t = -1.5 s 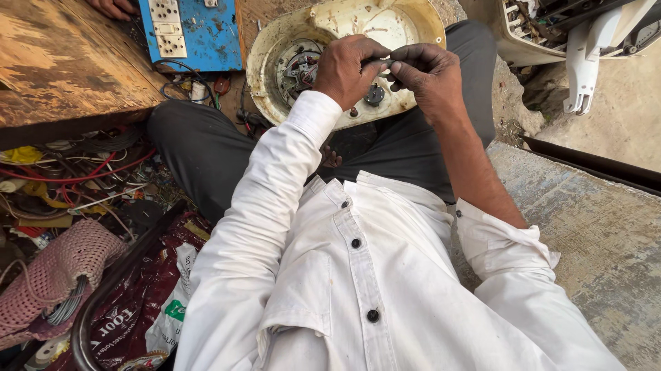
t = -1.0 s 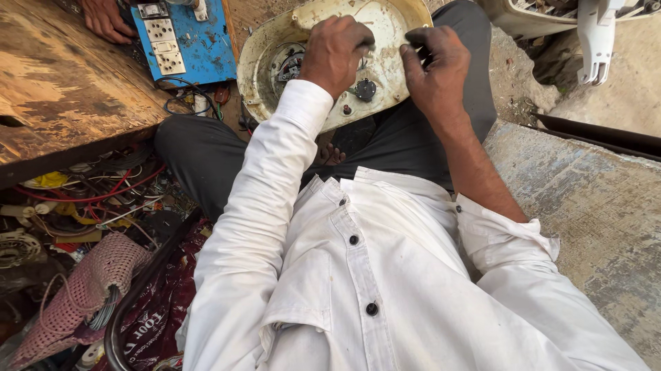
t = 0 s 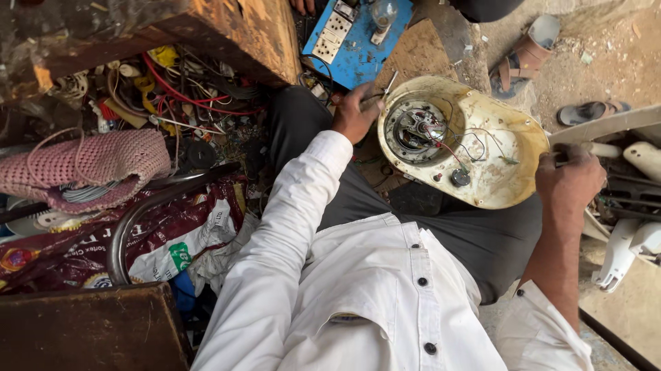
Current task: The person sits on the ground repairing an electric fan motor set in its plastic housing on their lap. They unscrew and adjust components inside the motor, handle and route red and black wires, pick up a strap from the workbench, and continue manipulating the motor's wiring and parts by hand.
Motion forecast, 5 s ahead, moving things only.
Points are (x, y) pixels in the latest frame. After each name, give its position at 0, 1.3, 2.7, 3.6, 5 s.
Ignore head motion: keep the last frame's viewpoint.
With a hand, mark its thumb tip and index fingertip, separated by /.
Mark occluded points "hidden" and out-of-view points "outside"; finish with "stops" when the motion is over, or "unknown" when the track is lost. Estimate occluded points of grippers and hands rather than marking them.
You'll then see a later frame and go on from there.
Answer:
cream plastic motor housing with motor: (463, 141) (462, 144) (460, 144) (470, 123) (471, 120)
left hand: (379, 97)/(373, 82) (338, 75)/(323, 72) (388, 114)/(363, 89) (371, 82)/(348, 65) unknown
right hand: (549, 159)/(555, 151) (415, 180)/(419, 172) (412, 175)/(426, 157) (550, 138)/(552, 139) (380, 179)/(384, 161)

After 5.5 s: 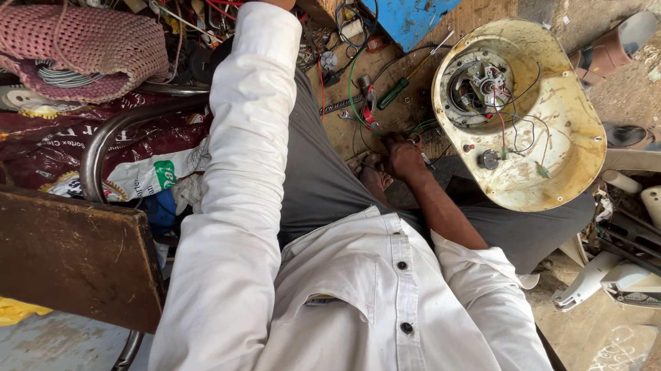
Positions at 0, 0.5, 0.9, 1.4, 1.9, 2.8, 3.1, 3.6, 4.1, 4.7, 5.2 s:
cream plastic motor housing with motor: (518, 115) (518, 115) (518, 115) (518, 115) (518, 115) (518, 115) (518, 115) (518, 115) (518, 115) (515, 128) (513, 123)
black power cord with plug: (390, 66) (365, 47) outside (374, 93) (583, 154) (461, 65) (467, 29) (373, 38) outside outside hidden
right hand: (376, 159)/(380, 137) (355, 41)/(390, 14) (393, 35)/(385, 54) (400, 233)/(391, 225) outside (606, 228)/(603, 215) (511, 109)/(503, 130) (388, 49)/(382, 59) (442, 117)/(471, 98) (438, 156)/(482, 129) (435, 152)/(480, 125)

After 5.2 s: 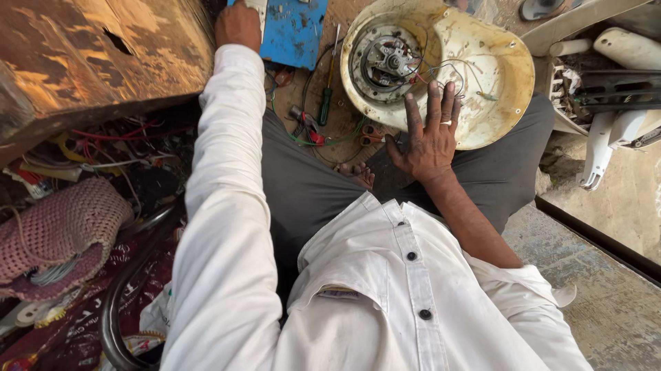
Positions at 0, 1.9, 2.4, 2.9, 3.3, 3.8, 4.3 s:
cream plastic motor housing with motor: (437, 74) (431, 94) (444, 141) (457, 127) (434, 119) stops
beige strap-like cable: hidden (232, 250) (232, 250) (251, 184) (248, 187) (248, 267) outside
left hand: (246, 4)/(247, 8) outside (217, 297)/(198, 297) (289, 181)/(285, 180) (289, 183)/(279, 177) (145, 260)/(142, 248) outside
right hand: (390, 135)/(410, 93) (404, 105)/(407, 101) (395, 119)/(401, 106) (431, 107)/(439, 90) (459, 99)/(462, 89) (510, 57)/(512, 54) (455, 256)/(346, 169)

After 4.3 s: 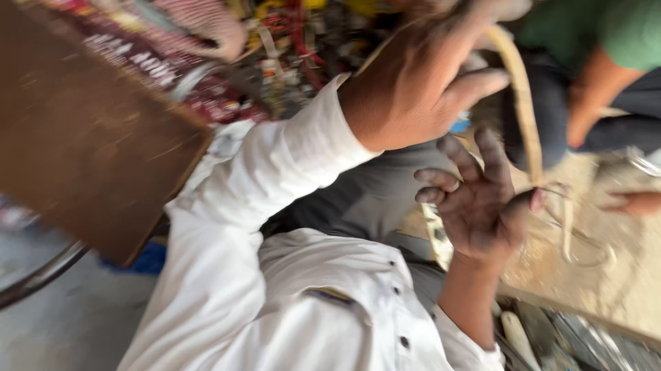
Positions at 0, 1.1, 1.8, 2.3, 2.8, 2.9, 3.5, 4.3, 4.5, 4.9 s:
beige strap-like cable: (524, 108) (451, 148) hidden hidden (209, 86) (240, 162) hidden hidden hidden hidden
left hand: (486, 79)/(495, 23) (427, 97)/(436, 72) unknown
right hand: (520, 207)/(496, 147) (526, 228)/(510, 206) (330, 165)/(348, 122) (259, 206)/(266, 194) (338, 129)/(342, 116) (373, 136)/(391, 117) (307, 187)/(314, 156) (595, 288)/(575, 254) (558, 255)/(540, 228) (627, 80)/(589, 29)

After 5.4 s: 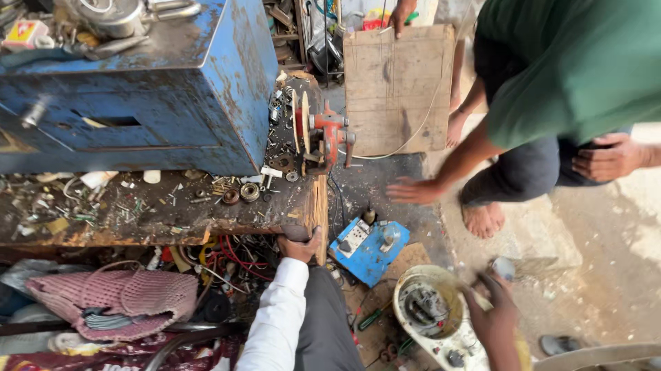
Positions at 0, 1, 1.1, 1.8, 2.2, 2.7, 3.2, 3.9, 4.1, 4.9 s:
cream plastic motor housing with motor: (449, 325) (460, 327) (458, 327) (458, 327) (455, 328) (457, 333) (461, 342) (455, 333) stops
left hand: (323, 225)/(304, 221) (319, 216)/(296, 212) (319, 215)/(291, 211) (314, 218)/(284, 213) (315, 221)/(284, 215) (314, 229)/(287, 228) (315, 245)/(302, 234) (313, 232)/(286, 224) (314, 228)/(286, 220) (318, 225)/(286, 222)
right hand: (465, 289)/(478, 274) (508, 352)/(531, 352) (504, 353)/(540, 354) (478, 349)/(516, 344) (494, 357)/(535, 363) (507, 358)/(526, 364) (519, 361)/(531, 366) (521, 368)/(526, 366) stops

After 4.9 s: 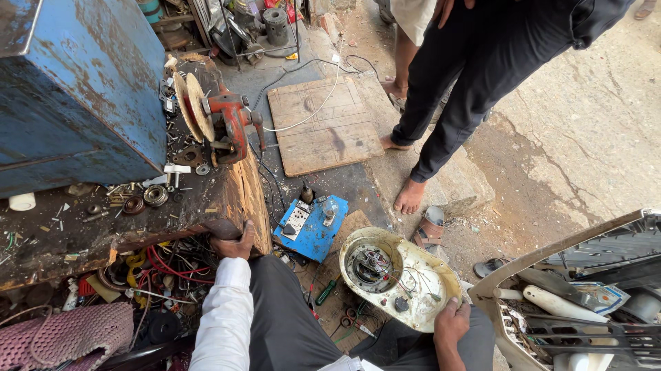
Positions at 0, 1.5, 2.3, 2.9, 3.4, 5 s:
cream plastic motor housing with motor: (401, 279) (401, 279) (401, 279) (390, 269) stops
left hand: (254, 215)/(219, 220) (252, 216)/(217, 217) (252, 216)/(218, 216) (253, 214)/(217, 217) (256, 215)/(227, 214) (258, 212)/(231, 211)
right hand: (456, 295)/(460, 294) (455, 297)/(461, 294) (455, 297)/(458, 295) (443, 286)/(450, 288) (448, 274)/(470, 272) (369, 86)/(442, 42)

